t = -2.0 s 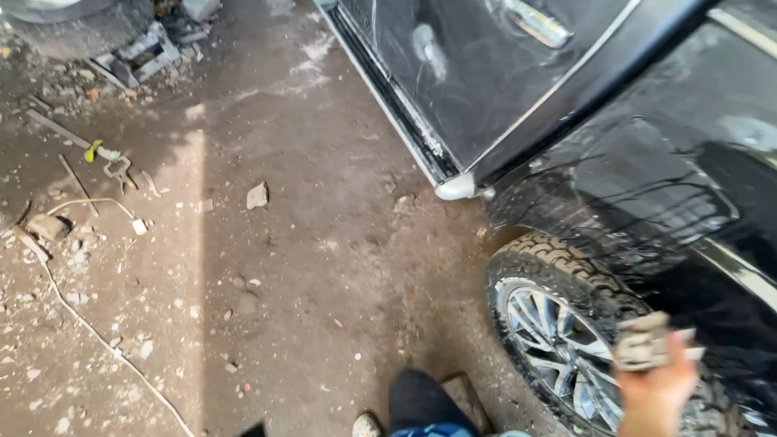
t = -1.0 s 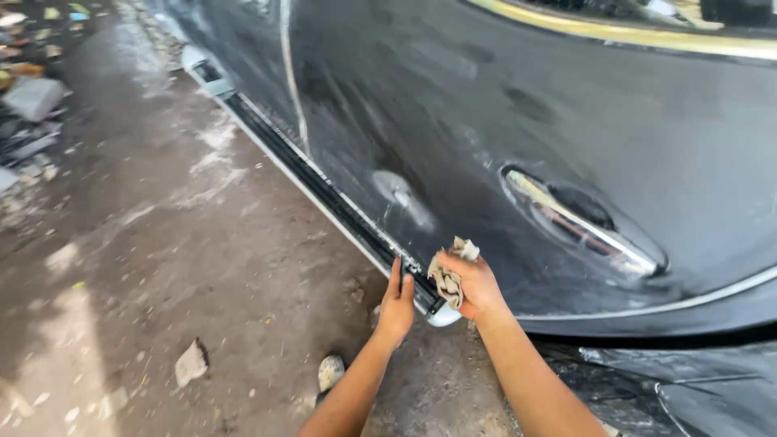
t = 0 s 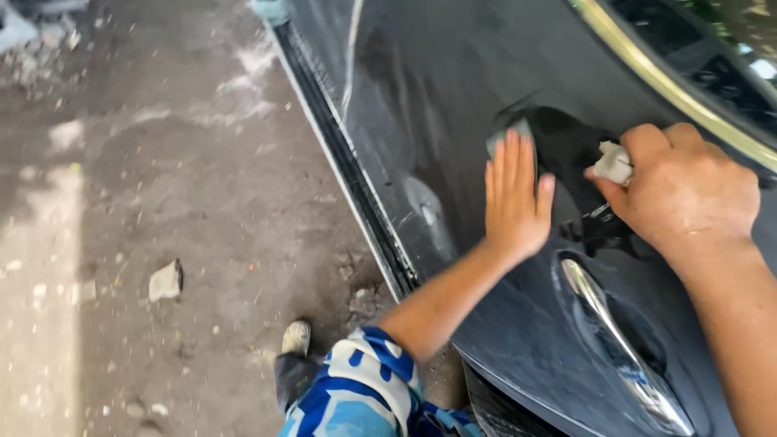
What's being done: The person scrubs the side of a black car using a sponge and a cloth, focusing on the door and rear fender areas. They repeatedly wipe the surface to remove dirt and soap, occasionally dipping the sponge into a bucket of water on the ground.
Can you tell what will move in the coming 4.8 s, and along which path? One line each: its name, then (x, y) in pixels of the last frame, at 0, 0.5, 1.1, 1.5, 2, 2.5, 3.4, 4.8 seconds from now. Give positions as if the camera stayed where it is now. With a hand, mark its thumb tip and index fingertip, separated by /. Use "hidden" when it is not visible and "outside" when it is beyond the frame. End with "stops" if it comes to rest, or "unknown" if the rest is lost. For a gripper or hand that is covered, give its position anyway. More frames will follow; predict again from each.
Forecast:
crumpled beige cloth: (613, 164) (492, 167) (540, 201) (550, 205) (543, 197) (525, 194) (486, 134) (553, 92)
dark grey-green sanding sponge: (510, 141) (464, 176) (440, 213) (429, 221) (410, 181) (402, 163) (452, 121) (444, 168)
left hand: (550, 187)/(521, 147) (478, 172)/(443, 161) (448, 206)/(419, 192) (440, 221)/(414, 203) (431, 194)/(408, 178) (430, 178)/(402, 161) (475, 131)/(443, 107) (452, 184)/(424, 147)
right hand: (598, 180)/(629, 161) (508, 158)/(521, 160) (525, 192)/(552, 181) (526, 228)/(533, 197) (516, 213)/(526, 181) (505, 207)/(509, 173) (493, 137)/(506, 125) (512, 98)/(528, 77)

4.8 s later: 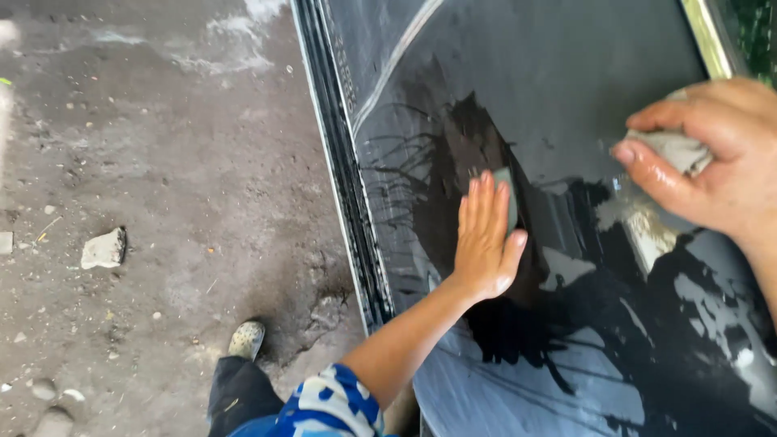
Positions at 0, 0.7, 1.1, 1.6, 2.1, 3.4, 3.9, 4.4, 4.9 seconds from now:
crumpled beige cloth: (670, 151) (644, 184) (688, 195) (680, 208) (664, 190) (660, 205) (634, 209) (641, 216) (649, 212)
dark grey-green sanding sponge: (503, 197) (453, 185) (495, 155) (496, 159) (417, 145) (464, 135) (452, 112) (439, 103) (487, 125)
left hand: (508, 216)/(485, 170) (457, 202)/(434, 173) (491, 177)/(465, 144) (491, 179)/(474, 136) (446, 161)/(428, 137) (466, 142)/(436, 118) (478, 137)/(453, 102) (456, 124)/(435, 97) (483, 137)/(464, 90)
right hand: (619, 146)/(644, 128) (605, 182)/(621, 152) (640, 204)/(656, 168) (640, 219)/(652, 180) (625, 203)/(637, 167) (617, 214)/(628, 176) (606, 209)/(617, 177) (610, 219)/(619, 184) (610, 220)/(624, 182)

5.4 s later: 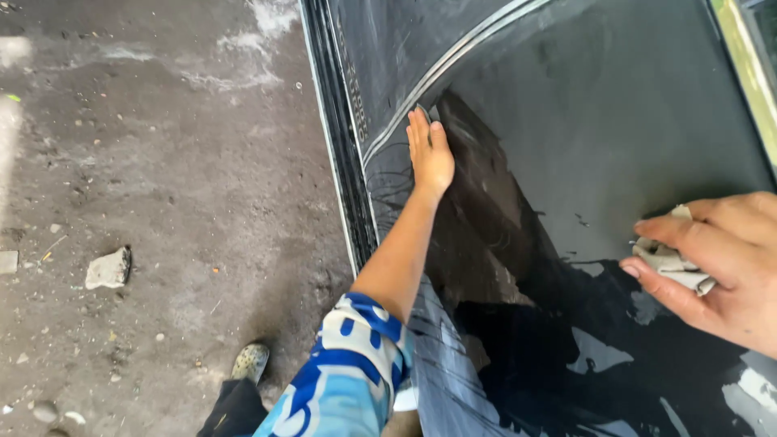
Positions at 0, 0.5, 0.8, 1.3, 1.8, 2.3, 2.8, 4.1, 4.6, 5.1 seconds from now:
crumpled beige cloth: (674, 261) (674, 266) (674, 260) (663, 242) (641, 221) hidden hidden (646, 202) (640, 206) (633, 195)
dark grey-green sanding sponge: (424, 119) (423, 146) (412, 144) (437, 151) (457, 146) (478, 176) (469, 178) (493, 158) (501, 192) (446, 170)
left hand: (445, 138)/(424, 117) (441, 161)/(421, 139) (435, 163)/(416, 144) (457, 181)/(438, 155) (475, 171)/(450, 144) (491, 190)/(462, 172) (502, 195)/(475, 168) (488, 186)/(476, 146) (495, 213)/(476, 172) (467, 201)/(445, 173)
right hand: (632, 270)/(644, 236) (636, 271)/(649, 234) (635, 272)/(646, 233) (641, 262)/(628, 204) (626, 270)/(617, 212) (566, 213)/(572, 218) (561, 194)/(568, 191) (609, 193)/(624, 182) (604, 200)/(619, 185) (603, 200)/(617, 183)

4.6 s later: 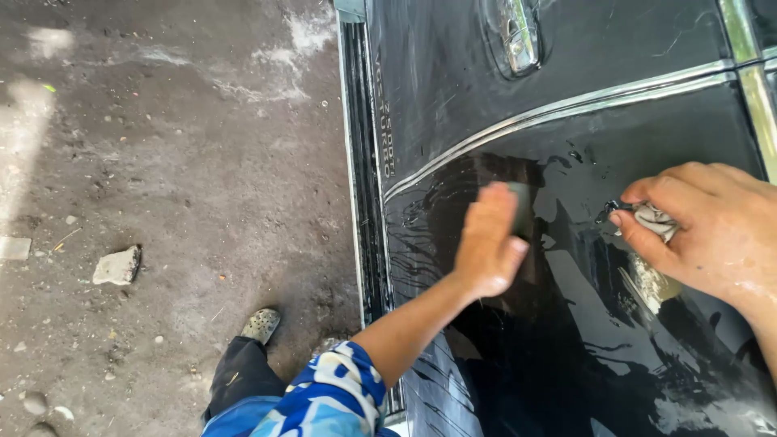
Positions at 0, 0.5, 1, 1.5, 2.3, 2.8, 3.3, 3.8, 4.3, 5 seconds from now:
crumpled beige cloth: (653, 220) (647, 209) (689, 154) (655, 204) (673, 217) (652, 230) (642, 233) (642, 245) (634, 228) (673, 255)
dark grey-green sanding sponge: (514, 204) (459, 181) (486, 208) (503, 250) (487, 287) (485, 242) (475, 224) (497, 208) (475, 196) (481, 253)
left hand: (507, 223)/(489, 183) (479, 211)/(458, 184) (501, 242)/(474, 206) (514, 264)/(489, 226) (499, 299)/(473, 266) (481, 261)/(464, 228) (482, 242)/(456, 211) (497, 232)/(488, 190) (511, 234)/(492, 195) (505, 294)/(482, 253)
right hand: (618, 213)/(634, 199) (618, 212)/(632, 197) (696, 141)/(693, 139) (635, 201)/(628, 185) (645, 211)/(636, 192) (627, 218)/(623, 202) (615, 228)/(611, 204) (614, 236)/(614, 214) (607, 226)/(609, 205) (640, 246)/(637, 219)

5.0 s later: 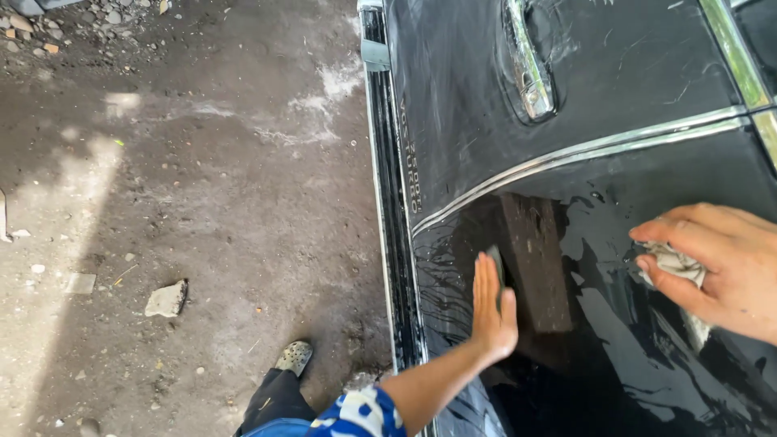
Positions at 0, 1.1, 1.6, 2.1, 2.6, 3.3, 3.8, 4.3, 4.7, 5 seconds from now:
crumpled beige cloth: (674, 265) hidden (414, 371) (393, 306) (427, 230) (629, 179) (631, 177) (624, 175) (617, 171) (612, 170)
dark grey-green sanding sponge: (494, 267) (437, 404) (425, 325) (425, 277) (465, 251) (619, 358) (671, 370) (665, 358) (649, 358) (685, 355)
left hand: (518, 306)/(496, 267) (451, 384)/(438, 396) (405, 329)/(404, 327) (405, 319)/(409, 310) (422, 245)/(424, 244) (615, 186)/(638, 178) (628, 181)/(655, 179) (619, 176)/(647, 175) (614, 174)/(640, 171) (612, 174)/(637, 171)
right hand: (642, 257)/(637, 231) (434, 429)/(437, 406) (432, 350)/(428, 340) (428, 303)/(418, 296) (468, 266)/(472, 266) (579, 332)/(653, 367) (616, 363)/(698, 375) (605, 333)/(678, 338) (591, 318)/(657, 331) (616, 318)/(689, 332)

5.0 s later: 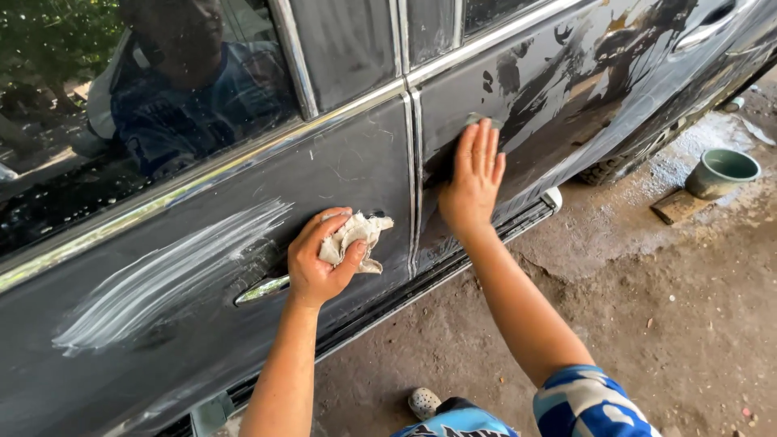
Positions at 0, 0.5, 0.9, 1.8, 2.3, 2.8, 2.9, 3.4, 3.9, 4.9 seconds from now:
crumpled beige cloth: (354, 240) (347, 233) (374, 333) (331, 412) (147, 310) (116, 331) (126, 321) (157, 303) (97, 301) (83, 308)
dark grey-green sanding sponge: (481, 129) (420, 187) (381, 265) (297, 431) outside (154, 345) (192, 313) (131, 342) (206, 302) (233, 279)
left hand: (360, 239)/(346, 216) (352, 236)/(333, 223) (384, 342)/(348, 303) outside/(289, 434) (142, 433)/outside (207, 313)/(156, 334) (211, 309)/(160, 327) (205, 289)/(153, 310) (228, 303)/(172, 318) (257, 279)/(201, 289)
right hand: (456, 177)/(463, 129) (411, 201)/(403, 164) (371, 301)/(351, 315) (327, 407)/(291, 408) (149, 335)/(139, 318) (127, 320)/(109, 297) (123, 308)/(114, 293) (134, 290)/(135, 280) (105, 299)/(49, 322) (97, 308)/(29, 335)

